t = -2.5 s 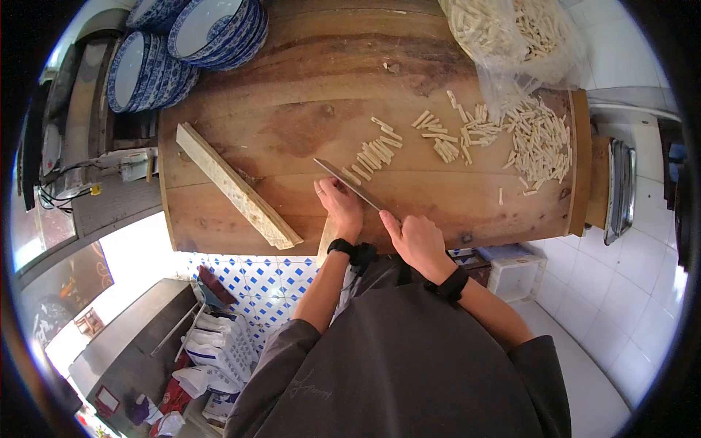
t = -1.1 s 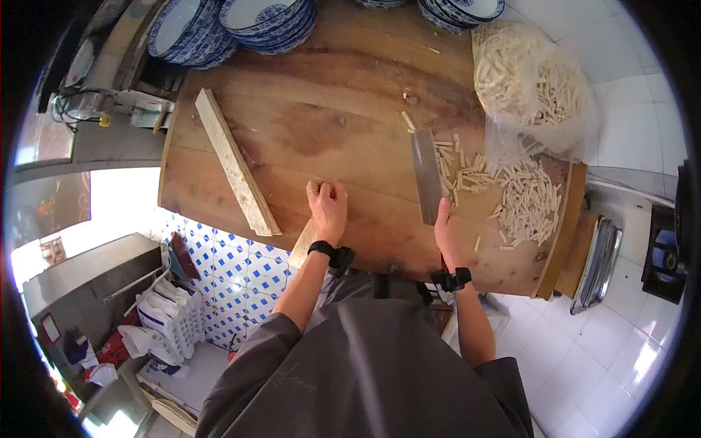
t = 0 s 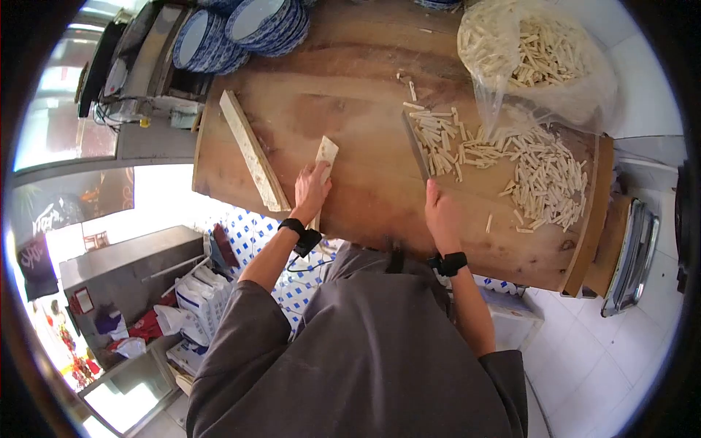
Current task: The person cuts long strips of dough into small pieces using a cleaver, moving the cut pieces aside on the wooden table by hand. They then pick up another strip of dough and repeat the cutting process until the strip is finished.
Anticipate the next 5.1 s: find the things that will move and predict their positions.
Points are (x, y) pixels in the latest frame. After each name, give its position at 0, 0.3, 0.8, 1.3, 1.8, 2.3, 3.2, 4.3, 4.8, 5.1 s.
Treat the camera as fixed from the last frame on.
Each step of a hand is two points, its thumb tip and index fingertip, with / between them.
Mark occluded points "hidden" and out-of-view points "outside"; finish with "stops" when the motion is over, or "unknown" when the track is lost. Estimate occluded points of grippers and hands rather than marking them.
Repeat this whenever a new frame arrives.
steel cleaver: (416, 148) (415, 147) (405, 152) (403, 155) (400, 160) (399, 161) (389, 139) (346, 106) (336, 93) (330, 95)
long stacked dough strip: (321, 181) (329, 160) (327, 154) (325, 156) (330, 152) (332, 146) (336, 135) (322, 152) stops
left hand: (328, 181)/(327, 165) (347, 130)/(340, 103) (325, 206)/(297, 185) (312, 197)/(297, 195) (322, 201)/(306, 200) (333, 195)/(310, 179) (346, 135)/(330, 128) (338, 106)/(335, 111) (340, 110)/(336, 114) (342, 116)/(339, 117)
right hand: (431, 181)/(432, 206) (427, 183)/(431, 204) (416, 188)/(426, 207) (414, 190)/(425, 210) (411, 191)/(425, 205) (409, 193)/(423, 203) (403, 175)/(412, 196) (368, 125)/(389, 149) (355, 106)/(383, 132) (342, 108)/(368, 131)

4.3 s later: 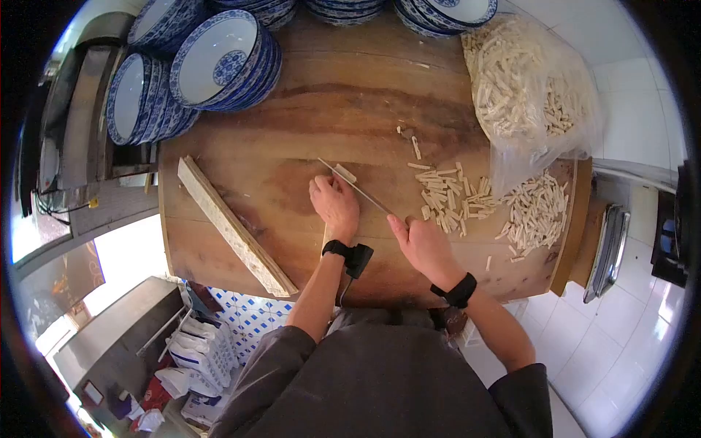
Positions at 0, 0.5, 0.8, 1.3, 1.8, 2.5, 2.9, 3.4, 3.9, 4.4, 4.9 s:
steel cleaver: (356, 188) (341, 172) (326, 165) (328, 162) (348, 185) (345, 179) (317, 165) (340, 170) (350, 193) (343, 181) (308, 162)
left hand: (336, 176)/(332, 182) (337, 179)/(333, 185) (338, 184)/(335, 186) (337, 174)/(333, 184) (340, 181)/(332, 181) (335, 177)/(333, 187) (336, 182)/(332, 190) (339, 178)/(333, 185) (340, 186)/(333, 186) (338, 187)/(334, 193) (341, 192)/(336, 194)
right hand: (391, 218)/(411, 236) (374, 198)/(407, 222) (350, 189)/(381, 211) (358, 189)/(383, 208) (375, 217)/(401, 234) (380, 206)/(408, 230) (340, 190)/(371, 210) (373, 199)/(400, 220) (381, 224)/(404, 243) (375, 211)/(405, 235) (337, 187)/(367, 210)

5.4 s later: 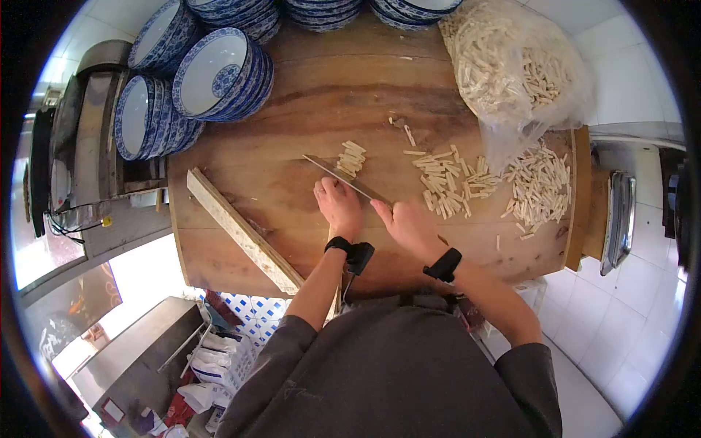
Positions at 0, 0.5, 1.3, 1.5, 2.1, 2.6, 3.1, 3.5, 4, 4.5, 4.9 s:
steel cleaver: (340, 178) (345, 184) (301, 157) (318, 159) (337, 186) (339, 183) (319, 170) (308, 162) (344, 192) (339, 184) (320, 173)
left hand: (341, 182)/(336, 184) (342, 185)/(336, 184) (344, 181)/(338, 186) (341, 182)/(336, 186) (341, 187)/(336, 188) (341, 191)/(336, 197) (341, 191)/(337, 197) (345, 192)/(339, 197) (347, 195)/(340, 195) stops
right hand: (373, 204)/(400, 222) (375, 210)/(403, 228) (332, 175)/(362, 193) (352, 179)/(379, 201) (372, 213)/(397, 233) (373, 210)/(400, 232) (351, 194)/(384, 213) (340, 187)/(366, 205) (373, 221)/(396, 239) (372, 213)/(399, 234) (346, 197)/(373, 216)

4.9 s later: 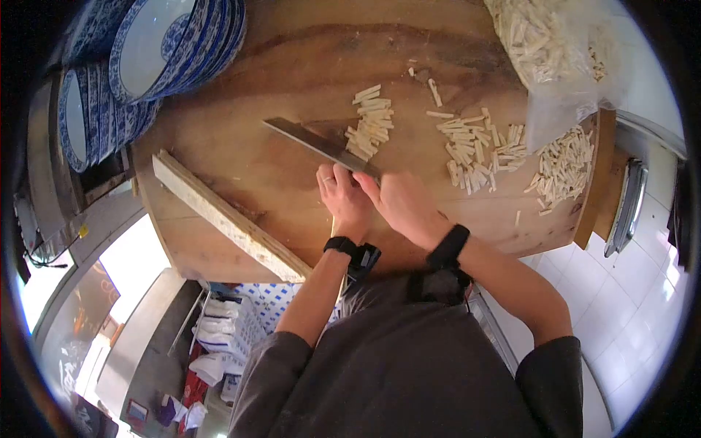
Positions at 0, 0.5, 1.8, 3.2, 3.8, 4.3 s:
steel cleaver: (320, 146) (355, 157) (358, 177) (360, 190) (357, 188) (322, 162)
right hand: (357, 180)/(390, 199) (397, 197)/(418, 212) (395, 210)/(428, 228) (397, 227)/(422, 238) (403, 222)/(433, 238) (366, 194)/(403, 213)

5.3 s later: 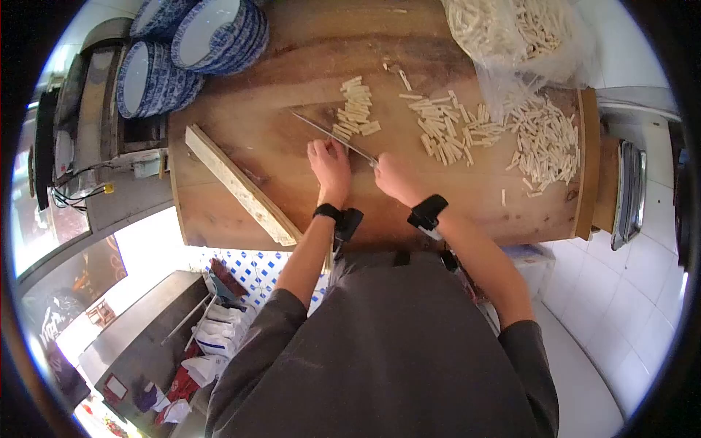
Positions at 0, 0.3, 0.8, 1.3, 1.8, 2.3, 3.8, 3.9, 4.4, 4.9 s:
steel cleaver: (334, 137) (337, 141) (343, 151) (348, 151) (326, 143) (322, 132) (309, 130) (317, 139) (335, 151) (322, 144)
left hand: (334, 141)/(329, 147) (336, 143)/(330, 144) (339, 151)/(329, 145) (338, 152)/(336, 153) (338, 154)/(334, 154) (338, 151)/(333, 148) (338, 152)/(331, 150) stops
right hand: (377, 167)/(381, 169) (376, 179)/(385, 183) (380, 183)/(394, 189) (398, 186)/(403, 187) (374, 168)/(379, 168) (368, 168)/(373, 170) (357, 158)/(361, 159) (365, 172)/(368, 174) (384, 189)/(386, 188) (375, 175)/(376, 170)

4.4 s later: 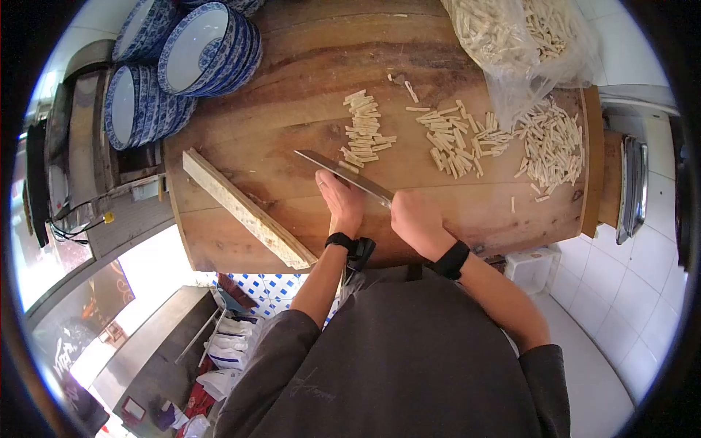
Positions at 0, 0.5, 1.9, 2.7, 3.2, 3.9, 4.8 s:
steel cleaver: (344, 174) (329, 166) (344, 176) (319, 160) (341, 182) (318, 169) (340, 184)
left hand: (350, 175)/(334, 169) (348, 177)/(339, 176) (344, 180)/(340, 181) (346, 182)/(337, 180) stops
right hand: (398, 210)/(400, 210) (387, 197)/(389, 192) (398, 210)/(400, 207) (368, 196)/(374, 197) (395, 216)/(398, 215) (372, 195)/(374, 190) (392, 219)/(396, 221)

